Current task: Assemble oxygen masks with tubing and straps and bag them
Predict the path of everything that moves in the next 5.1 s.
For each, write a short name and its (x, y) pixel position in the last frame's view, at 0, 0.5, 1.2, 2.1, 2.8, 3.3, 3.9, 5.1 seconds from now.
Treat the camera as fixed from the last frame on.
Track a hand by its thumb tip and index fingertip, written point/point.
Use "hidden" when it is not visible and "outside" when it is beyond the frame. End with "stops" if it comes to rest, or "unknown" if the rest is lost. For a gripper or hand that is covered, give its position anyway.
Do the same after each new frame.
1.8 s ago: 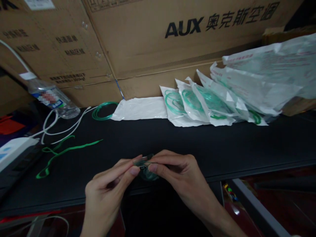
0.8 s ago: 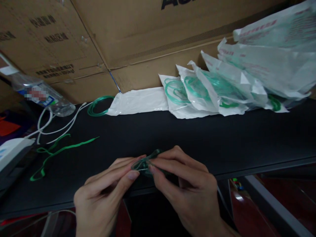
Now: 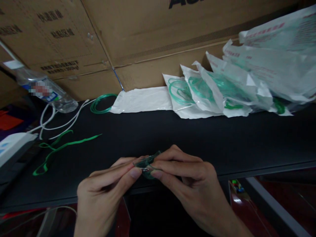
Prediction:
clear green oxygen mask: (147, 165) (152, 179) (141, 163) (140, 161) (143, 157) (151, 151) (160, 140) (155, 143)
green elastic strap: (55, 149) (55, 149) (55, 149) (55, 149) (55, 149) (51, 156) (75, 170) (76, 172)
left hand: (139, 168)/(139, 162) (141, 175)/(144, 168) (124, 155)/(123, 181) (128, 161)/(136, 169) (101, 158)/(113, 153) (106, 140)/(109, 139) (144, 155)/(148, 151) (142, 155)/(146, 153)
right hand: (151, 174)/(139, 167) (152, 171)/(142, 177) (151, 185)/(140, 151) (153, 155)/(148, 140) (142, 168)/(142, 145) (144, 172)/(148, 147) (165, 150)/(157, 142) (155, 158)/(154, 142)

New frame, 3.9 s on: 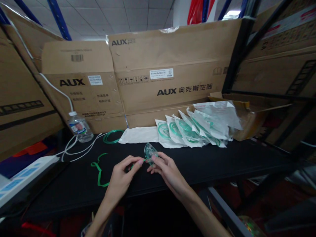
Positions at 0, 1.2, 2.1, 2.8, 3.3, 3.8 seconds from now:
clear green oxygen mask: (150, 154) (148, 156) (148, 160) (148, 162) (150, 172) (150, 170)
green elastic strap: (100, 176) (99, 178) (98, 182) (99, 183) (100, 184) (100, 187)
left hand: (142, 162)/(144, 163) (141, 163)/(143, 165) (146, 167)/(147, 161) (146, 170)/(146, 161) (144, 169)/(145, 166) (149, 172)/(151, 167)
right hand: (151, 156)/(149, 157) (147, 160)/(148, 157) (149, 163)/(147, 160) (149, 165)/(147, 165) (157, 162)/(154, 165) (153, 164)/(149, 167)

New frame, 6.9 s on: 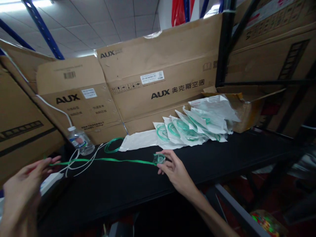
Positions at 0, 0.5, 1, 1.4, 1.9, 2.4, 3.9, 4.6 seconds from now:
clear green oxygen mask: (159, 159) (157, 161) (158, 163) (157, 165) (157, 167) (154, 169) (151, 171) (170, 153)
green elastic strap: (111, 160) (138, 178) (146, 176) (145, 176) (148, 176) (151, 176) (147, 172) (144, 164)
left hand: (59, 154)/(53, 161) (143, 163)/(145, 162) (147, 163)/(147, 165) (146, 162)/(146, 164) (149, 163)/(149, 164) (152, 167)/(153, 158) (147, 173)/(149, 165) (131, 173)/(130, 165)
right hand: (157, 165)/(160, 155) (155, 170)/(160, 157) (155, 172)/(159, 159) (155, 173)/(158, 160) (155, 175)/(157, 164) (156, 168)/(156, 166) (159, 165)/(160, 164) (165, 154)/(168, 150)

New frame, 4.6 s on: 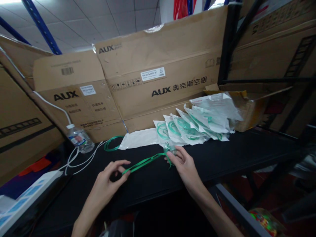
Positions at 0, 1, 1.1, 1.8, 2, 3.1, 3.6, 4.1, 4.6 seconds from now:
clear green oxygen mask: (170, 151) (159, 157) (159, 155) (167, 159) (173, 159) (157, 172) (153, 178) (156, 180) (156, 179)
green elastic strap: (144, 163) (144, 165) (144, 163) (154, 172) (166, 186) (148, 199) (155, 208) (156, 208) (156, 215)
coiled green tubing: (114, 144) (111, 146) (107, 151) (128, 174) (126, 173) (134, 169) stops
left hand: (130, 171)/(130, 163) (116, 151)/(114, 151) (110, 159)/(110, 160) (128, 188)/(130, 178) (143, 182)/(144, 171) (142, 176)/(145, 172) (143, 178)/(145, 176) (143, 183)/(147, 182) (143, 182)/(148, 182)
right hand: (165, 153)/(168, 149) (158, 162)/(159, 158) (158, 162)/(160, 158) (168, 153)/(166, 159) (174, 150)/(171, 156) (151, 172)/(151, 175) (147, 175)/(153, 179) (149, 187)/(149, 184) (150, 183)/(147, 183)

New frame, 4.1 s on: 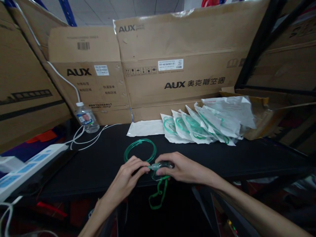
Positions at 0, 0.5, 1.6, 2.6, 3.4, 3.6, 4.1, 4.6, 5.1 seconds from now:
clear green oxygen mask: (161, 169) (161, 168) (154, 174) (140, 138) (150, 154) (150, 154) (150, 154) (154, 157) (149, 138)
green elastic strap: (159, 194) (157, 200) (154, 208) (124, 144) (135, 152) (130, 161) (130, 164) (134, 164) (136, 149)
coiled green tubing: (140, 152) (141, 153) (140, 153) (136, 166) (137, 166) (137, 166) (137, 166) (138, 170) (141, 152)
left hand: (149, 169)/(152, 169) (149, 168)/(152, 170) (145, 171)/(147, 180) (128, 154)/(130, 151) (130, 155)/(129, 155) (130, 168)/(128, 161) (125, 152)/(123, 153) (129, 159)/(129, 157) (130, 144)/(132, 140)
right hand: (156, 173)/(154, 171) (156, 170)/(152, 170) (151, 178)/(151, 177) (143, 153)/(129, 156) (147, 189)/(149, 203) (146, 189)/(141, 207) (160, 165)/(157, 184) (150, 152)/(160, 169) (142, 142)/(149, 138)

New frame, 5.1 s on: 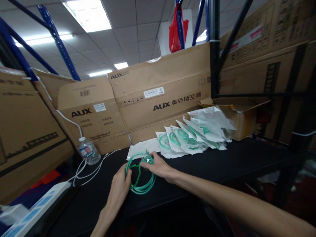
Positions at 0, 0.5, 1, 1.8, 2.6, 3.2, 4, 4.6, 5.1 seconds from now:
clear green oxygen mask: (147, 159) (151, 156) (158, 157) (158, 163) (160, 165) (165, 163) (174, 160) stops
green elastic strap: (137, 172) (145, 171) (151, 178) (164, 185) (170, 188) (178, 190) (184, 186) stops
coiled green tubing: (141, 174) (149, 174) (153, 177) (168, 189) (174, 191) (180, 189) (187, 185) stops
empty white packaging bag: (144, 147) (144, 147) (144, 147) (147, 151) (130, 175) (139, 176) (143, 204) (145, 173) (144, 171)
left hand: (130, 168)/(132, 164) (144, 168)/(146, 162) (130, 152)/(128, 152) (134, 156)/(132, 157) (120, 190)/(114, 211) (136, 194)/(139, 188) (156, 185)/(154, 175) (142, 202)/(144, 187) (142, 191)/(144, 187)
right hand: (140, 164)/(147, 159) (145, 153)/(145, 159) (150, 158)/(153, 158) (158, 156)/(155, 168) (160, 157)/(159, 169) (166, 156)/(164, 170) (175, 152)/(173, 164) stops

